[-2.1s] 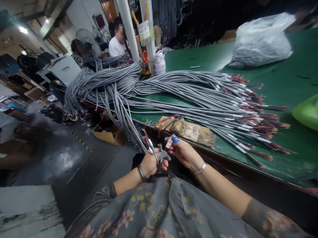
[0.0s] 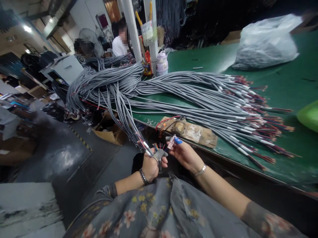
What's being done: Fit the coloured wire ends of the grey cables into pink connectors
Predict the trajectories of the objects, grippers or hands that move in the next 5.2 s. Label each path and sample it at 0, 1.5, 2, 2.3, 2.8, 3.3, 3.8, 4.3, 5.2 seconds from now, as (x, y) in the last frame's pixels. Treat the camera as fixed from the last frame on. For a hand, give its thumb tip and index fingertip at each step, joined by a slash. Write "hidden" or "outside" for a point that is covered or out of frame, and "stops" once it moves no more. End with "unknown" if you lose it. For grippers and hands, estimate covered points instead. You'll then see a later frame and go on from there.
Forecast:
bunch of grey cables with coloured wire ends: (142, 141) (139, 143) (141, 145) (142, 149) (142, 152) (142, 152) (141, 146) stops
left hand: (164, 148)/(164, 154) (166, 151)/(164, 157) (169, 153)/(170, 157) (175, 161)/(172, 165) (176, 174)/(175, 167) (172, 166)/(169, 172) (162, 155)/(164, 158) (164, 154)/(166, 158) (169, 157)/(163, 164)
right hand: (173, 137)/(169, 140) (177, 135)/(171, 140) (179, 145)/(177, 147) (174, 155)/(171, 156) (172, 163)/(171, 166) (172, 161)/(171, 162) (171, 159)/(169, 157) (167, 158)/(167, 159) (164, 154)/(169, 157)

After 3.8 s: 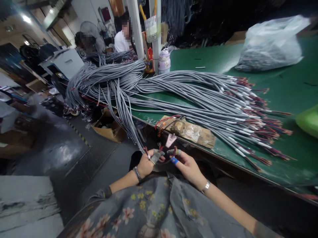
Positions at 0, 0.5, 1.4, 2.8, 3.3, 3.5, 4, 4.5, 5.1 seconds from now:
left hand: (160, 153)/(162, 157) (162, 152)/(164, 157) (167, 155)/(161, 162) (169, 152)/(165, 158) (168, 154)/(163, 159) (168, 154)/(163, 159) (168, 151)/(162, 159) (170, 151)/(164, 159) (167, 154)/(161, 163)
right hand: (169, 157)/(168, 155) (165, 157)/(165, 157) (162, 152)/(167, 155) (175, 136)/(168, 143) (173, 133)/(166, 139) (176, 133)/(167, 141) (173, 137)/(168, 142) stops

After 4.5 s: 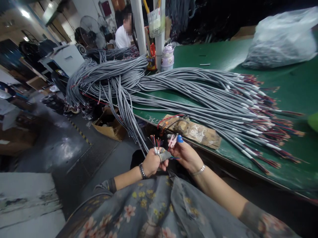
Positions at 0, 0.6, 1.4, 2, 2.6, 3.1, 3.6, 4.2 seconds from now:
left hand: (173, 151)/(166, 159) (170, 155)/(163, 163) (171, 150)/(165, 158) (169, 152)/(164, 158) (166, 146)/(164, 153) (168, 147)/(165, 155) (171, 155)/(166, 164) (171, 157)/(166, 162)
right hand: (175, 135)/(171, 139) (176, 136)/(171, 141) (178, 137)/(173, 139) (180, 134)/(171, 139) (176, 134)/(169, 139) (174, 134)/(171, 138) (176, 148)/(173, 155) (172, 153)/(171, 155)

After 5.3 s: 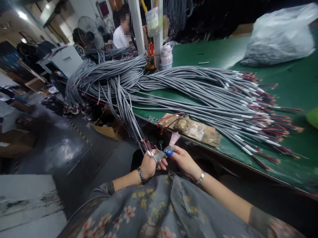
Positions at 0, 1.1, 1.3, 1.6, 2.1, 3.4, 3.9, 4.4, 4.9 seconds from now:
left hand: (164, 151)/(164, 157) (169, 155)/(165, 163) (167, 153)/(164, 159) (172, 157)/(167, 165) (169, 155)/(165, 164) (163, 149)/(161, 155) stops

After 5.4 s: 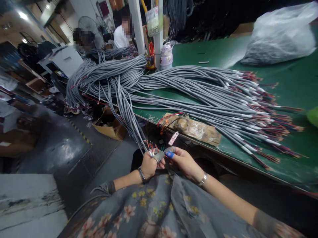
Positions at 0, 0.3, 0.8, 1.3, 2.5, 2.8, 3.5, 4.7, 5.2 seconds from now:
left hand: (165, 151)/(162, 158) (168, 153)/(164, 161) (165, 150)/(161, 157) (165, 150)/(161, 155) (167, 148)/(166, 152) (170, 149)/(168, 154) (169, 153)/(167, 157) (167, 149)/(164, 153) (170, 147)/(166, 153)
right hand: (165, 152)/(167, 155) (165, 150)/(166, 152) (165, 152)/(168, 154) (165, 151)/(168, 154) (179, 134)/(174, 142) (177, 132)/(169, 137) (176, 134)/(171, 138) (177, 134)/(171, 137) (174, 133)/(169, 137)

